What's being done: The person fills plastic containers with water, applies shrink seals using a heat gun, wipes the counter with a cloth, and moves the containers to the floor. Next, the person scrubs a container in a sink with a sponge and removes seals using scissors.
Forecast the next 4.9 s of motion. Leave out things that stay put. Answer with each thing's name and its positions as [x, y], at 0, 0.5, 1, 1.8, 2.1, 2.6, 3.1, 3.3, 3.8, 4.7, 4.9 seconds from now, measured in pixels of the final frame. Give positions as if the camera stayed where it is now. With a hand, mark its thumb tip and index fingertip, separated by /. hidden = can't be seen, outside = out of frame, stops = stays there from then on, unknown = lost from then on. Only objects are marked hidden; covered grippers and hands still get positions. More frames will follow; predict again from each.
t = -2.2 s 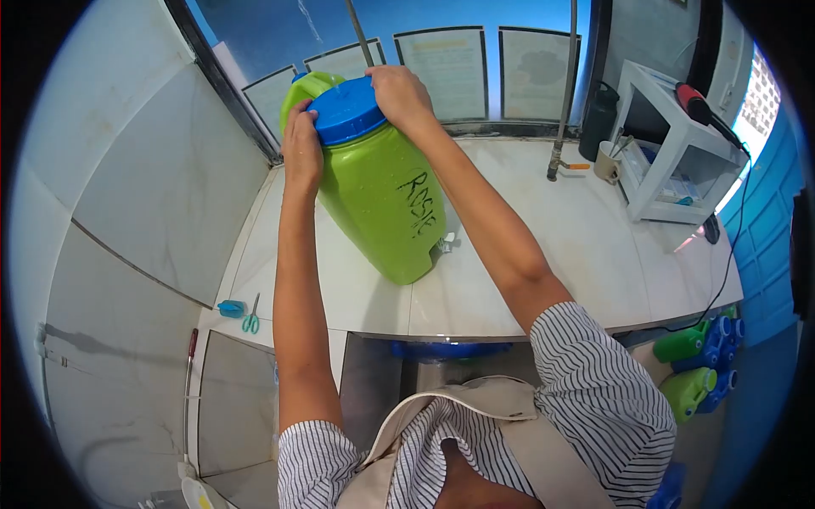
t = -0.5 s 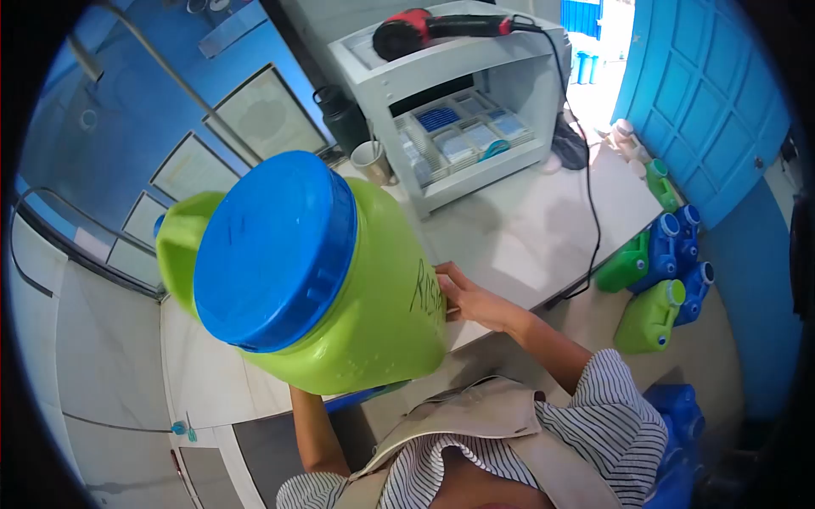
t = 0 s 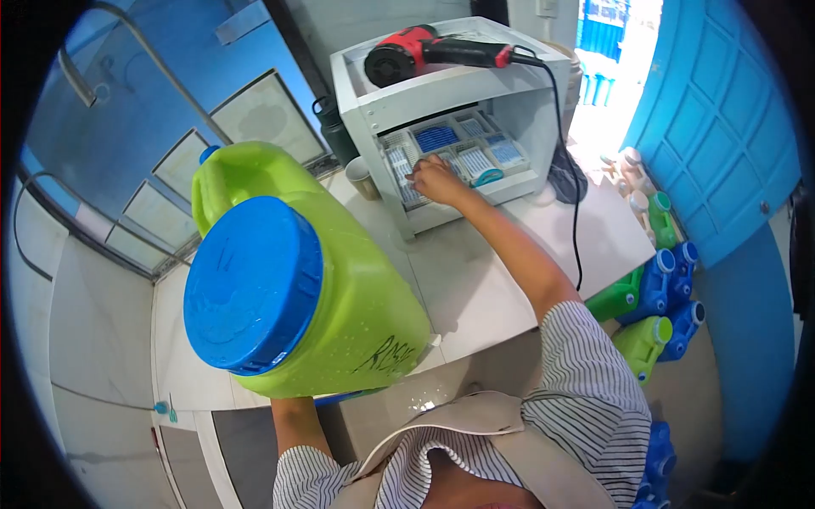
green jug with blue lid marked ROSIE: [312, 280] [321, 320] stops
large printed shrink seal band: [401, 172] [413, 147] [473, 209] [369, 491] [238, 398] [224, 437] [247, 315] [247, 315] [258, 317] [260, 323] [260, 323]
red and black heat gun: [420, 53] [420, 53] [420, 53] [420, 53] [420, 53] [420, 53] [420, 53] [420, 53] [420, 53] [408, 54] [415, 19]
left hand: [266, 337]/[272, 327] [188, 356]/[194, 335] [410, 404]/[436, 373] [313, 500]/[185, 424] [188, 403]/[136, 348] [185, 449]/[159, 433] [161, 316]/[161, 270] [159, 316]/[165, 259] [150, 339]/[145, 294] [142, 378]/[154, 296] [238, 389]/[165, 311]
right hand: [414, 189]/[411, 183] [428, 136]/[425, 129] [507, 185]/[484, 180] [542, 412]/[502, 416] [350, 322]/[255, 281] [363, 393]/[241, 337] [285, 238]/[234, 185] [263, 235]/[237, 176] [225, 189]/[245, 157] [429, 55]/[432, 45] [437, 35]/[447, 26]

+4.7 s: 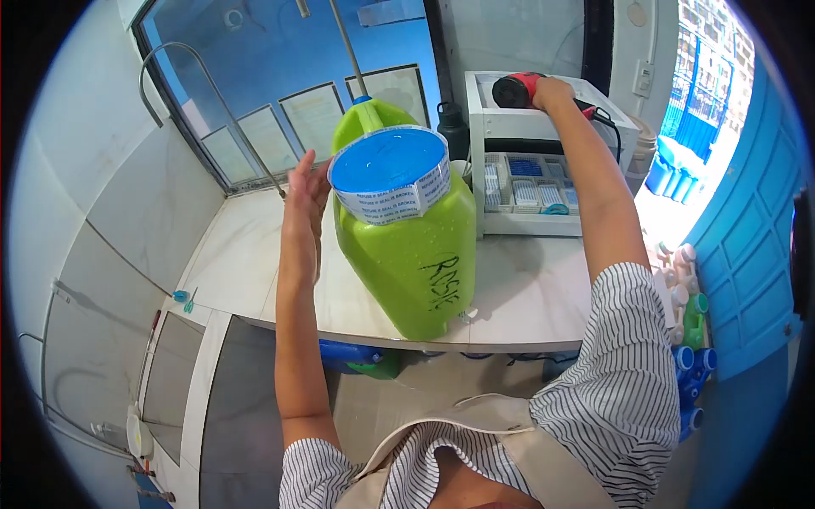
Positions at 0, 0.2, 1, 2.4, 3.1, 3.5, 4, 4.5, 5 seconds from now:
red and black heat gun: [525, 92] [536, 68] [616, 259] [549, 231] [585, 357] [420, 372] [612, 321] [591, 148] [509, 77]
left hand: [298, 175]/[311, 154] [365, 215]/[319, 162] [374, 209]/[328, 171] [337, 225]/[331, 189] [312, 238]/[313, 199] [272, 259]/[283, 221] [335, 233]/[342, 192] [394, 133]/[358, 98] [191, 189]/[211, 146]
right hand: [539, 98]/[543, 92] [548, 85]/[556, 80] [621, 320]/[597, 293] [563, 382]/[556, 351] [541, 415]/[540, 385] [404, 438]/[416, 413] [594, 380]/[578, 358] [605, 182]/[582, 188] [548, 172]/[542, 172]

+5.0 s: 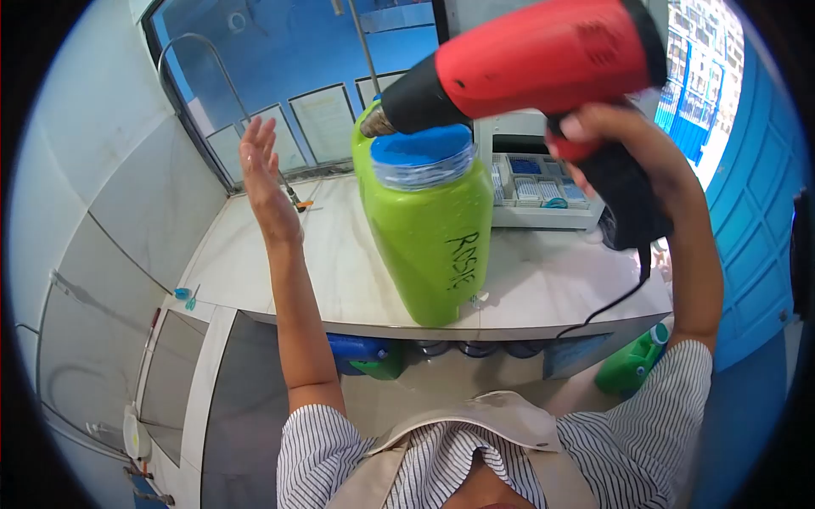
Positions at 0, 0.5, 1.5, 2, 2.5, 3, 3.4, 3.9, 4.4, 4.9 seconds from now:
green jug with blue lid marked ROSIE: [427, 223] [427, 223] [427, 223] [418, 217] [426, 200] [423, 197] [416, 207] stops
red and black heat gun: [541, 70] [484, 358] [530, 86] [531, 94] stops
small printed shrink seal sleeve: hidden hidden hidden hidden hidden hidden [569, 191] [579, 181] [576, 167] [466, 141]
left hand: [244, 149]/[259, 117] [261, 189]/[292, 160] [457, 161]/[449, 121] [370, 156]/[395, 160] [339, 193]/[346, 187] [338, 213]/[335, 204] [524, 255]/[539, 232] [578, 187]/[576, 175] [581, 180]/[572, 166] [453, 138]/[447, 125]
right hand: [569, 134]/[562, 139] [443, 400]/[463, 364] [552, 99]/[551, 94] [488, 201]/[503, 162] [512, 159]/[512, 140] [575, 185]/[572, 181] [575, 193]/[573, 193] [586, 190]/[584, 177] [578, 177]/[573, 167] [554, 98]/[556, 87]

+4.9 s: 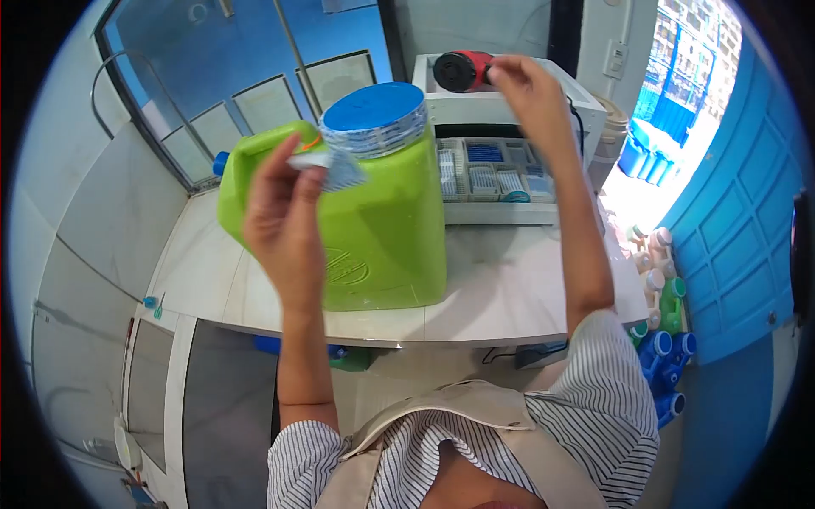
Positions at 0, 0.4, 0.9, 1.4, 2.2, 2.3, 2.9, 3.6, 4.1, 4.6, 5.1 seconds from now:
red and black heat gun: [466, 71] [463, 70] [526, 28] [263, 306] [196, 374] [197, 374] [200, 376] [196, 339] [156, 277] [144, 262] [128, 228]
small printed shrink seal sleeve: [331, 168] [189, 198] [204, 168] [214, 163] [229, 155] [227, 156] [237, 157] [247, 153] stops
left hand: [311, 167]/[302, 150] [175, 197]/[171, 196] [191, 167]/[195, 167] [208, 160]/[213, 162] [198, 159]/[210, 156] [195, 164]/[207, 158] [207, 173]/[210, 161] [218, 181]/[219, 138] [218, 185]/[219, 143] [212, 198]/[219, 158] [216, 200]/[214, 163]
right hand: [490, 80]/[497, 65] [487, 82]/[489, 74] [521, 70]/[533, 70] [288, 336]/[324, 295] [206, 395]/[234, 363] [205, 396]/[229, 364] [194, 397]/[222, 362] [182, 371]/[210, 342] [149, 324]/[167, 304] [137, 308]/[151, 286] [119, 281]/[137, 273]

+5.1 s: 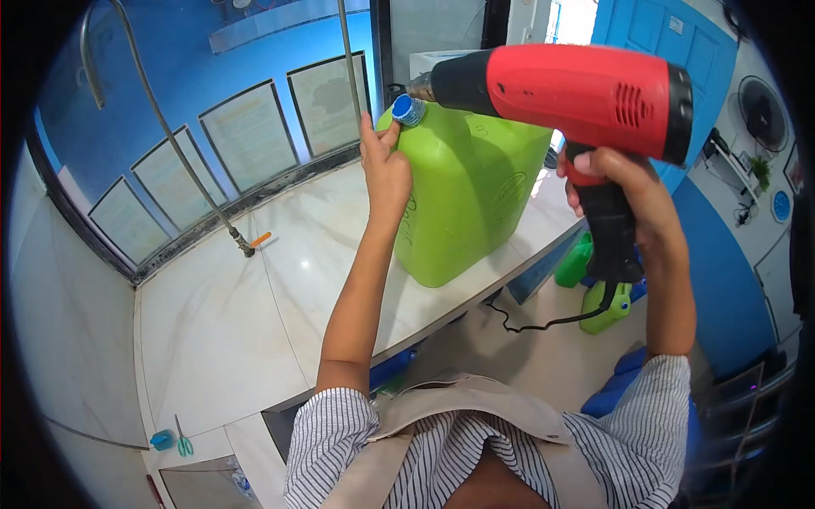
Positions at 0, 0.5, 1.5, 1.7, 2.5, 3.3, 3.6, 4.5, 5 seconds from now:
green jug with blue lid marked ROSIE: [465, 185] [465, 185] [462, 176] [458, 173] [468, 213] [555, 332] [552, 371] [561, 323] [579, 298]
red and black heat gun: [573, 95] [642, 85] [500, 62] [508, 61] [508, 61] [508, 61] [508, 61] hidden hidden
left hand: [397, 152]/[366, 114] [419, 118]/[402, 93] [466, 101]/[459, 97] [464, 99]/[460, 98] [514, 135]/[504, 123] [623, 313]/[608, 307] [587, 362]/[577, 362] [592, 303]/[588, 312] [608, 281]/[603, 278]
right hand: [584, 157]/[568, 156] [645, 115]/[634, 117] [522, 64]/[521, 51] [517, 124]/[510, 133] [550, 218]/[535, 225] [615, 303]/[606, 310] [599, 323]/[595, 327] [628, 420]/[626, 420] [610, 435]/[606, 436]

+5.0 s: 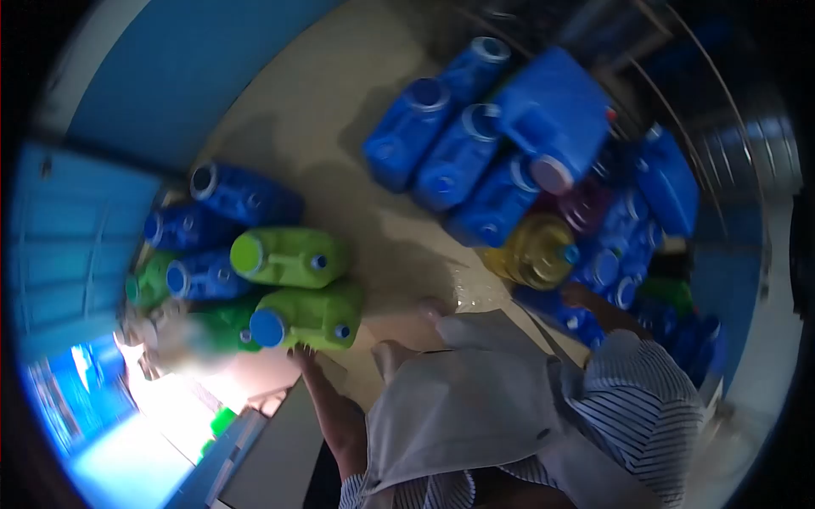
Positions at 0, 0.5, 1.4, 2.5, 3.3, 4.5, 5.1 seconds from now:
dark blue jug with white-rimmed lid: [558, 309] [558, 309] [542, 284] [660, 465] [617, 456] [607, 467] [618, 449]
yellow sponge: hidden hidden hidden [708, 439] [708, 439] outside outside
left hand: [298, 338]/[293, 339] [464, 291]/[460, 281] [618, 325]/[614, 314] [700, 496]/[702, 496] [666, 496]/[670, 489] [654, 508]/[657, 504] [661, 502]/[665, 494]
right hand: [561, 285]/[560, 289] [627, 368]/[619, 367] [644, 418]/[641, 414] outside [672, 502]/[672, 500] outside outside

